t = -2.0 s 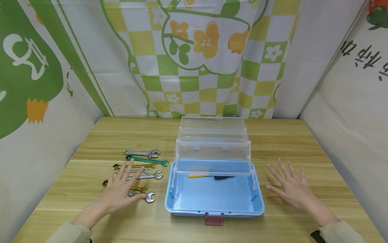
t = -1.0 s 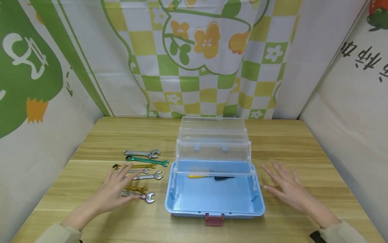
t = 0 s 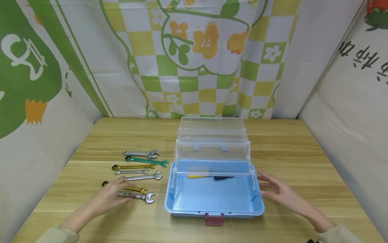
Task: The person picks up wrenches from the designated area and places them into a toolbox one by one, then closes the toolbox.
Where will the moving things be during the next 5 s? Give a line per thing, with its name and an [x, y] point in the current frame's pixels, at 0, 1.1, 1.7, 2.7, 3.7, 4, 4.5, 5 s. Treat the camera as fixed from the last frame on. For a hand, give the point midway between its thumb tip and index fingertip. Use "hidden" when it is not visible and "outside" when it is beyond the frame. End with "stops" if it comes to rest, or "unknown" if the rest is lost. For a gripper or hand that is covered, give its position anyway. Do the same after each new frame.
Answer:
silver open-end wrench: [136, 196] [136, 196] [136, 196] [136, 196] [145, 179] [152, 175] [165, 165] [180, 160]
left hand: [130, 191] [130, 195] [131, 194] [131, 194] [140, 180] [146, 175] [160, 166] [174, 160]

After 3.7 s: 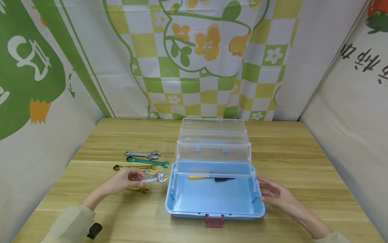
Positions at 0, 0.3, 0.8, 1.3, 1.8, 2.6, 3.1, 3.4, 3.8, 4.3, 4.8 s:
silver open-end wrench: [146, 180] [153, 176] [166, 165] [181, 160] [194, 158] [210, 157] [214, 159] [213, 159] [212, 159] [212, 157] [212, 155]
left hand: [141, 180] [147, 175] [161, 166] [175, 161] [187, 157] [206, 158] [209, 159] [209, 159] [208, 158] [207, 158] [204, 156]

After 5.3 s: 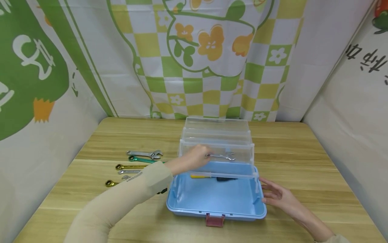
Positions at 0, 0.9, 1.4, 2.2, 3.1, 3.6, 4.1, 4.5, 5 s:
left hand: [207, 155] [186, 160] [165, 163] [141, 171] [131, 183] [132, 185] stops

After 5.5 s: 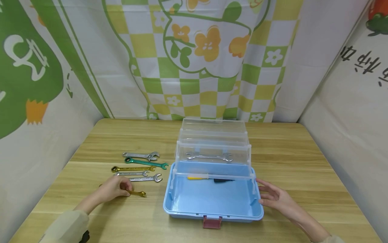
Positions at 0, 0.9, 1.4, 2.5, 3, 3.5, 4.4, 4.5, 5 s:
gold ratchet wrench: [123, 190] [128, 185] [138, 179] [166, 166] [179, 160] [194, 158] [215, 160] [216, 160] [218, 161]
left hand: [128, 191] [132, 186] [138, 180] [166, 167] [180, 162] [194, 161] [214, 162] [216, 162] [219, 163]

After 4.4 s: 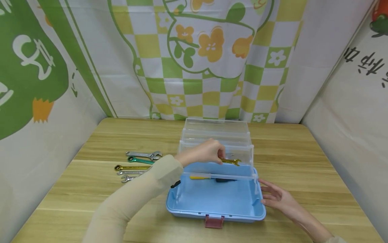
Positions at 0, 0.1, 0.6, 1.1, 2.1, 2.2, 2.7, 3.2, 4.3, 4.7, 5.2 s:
left hand: [217, 162] [218, 162] [222, 163] [222, 164] [221, 162] [221, 161] [220, 160] [221, 163] [201, 161] [185, 162] [167, 165]

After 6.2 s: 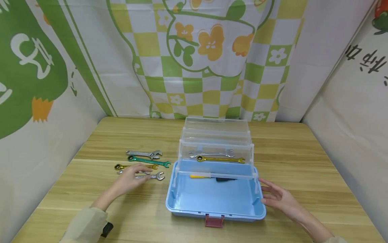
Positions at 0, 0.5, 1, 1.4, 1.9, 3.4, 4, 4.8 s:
silver open-end wrench: [143, 177] [143, 177] [143, 177] [144, 177] [144, 177] [145, 175] [144, 170] [149, 162]
left hand: [147, 173] [142, 175] [139, 175] [139, 177] [139, 176] [139, 176] [138, 171] [142, 163]

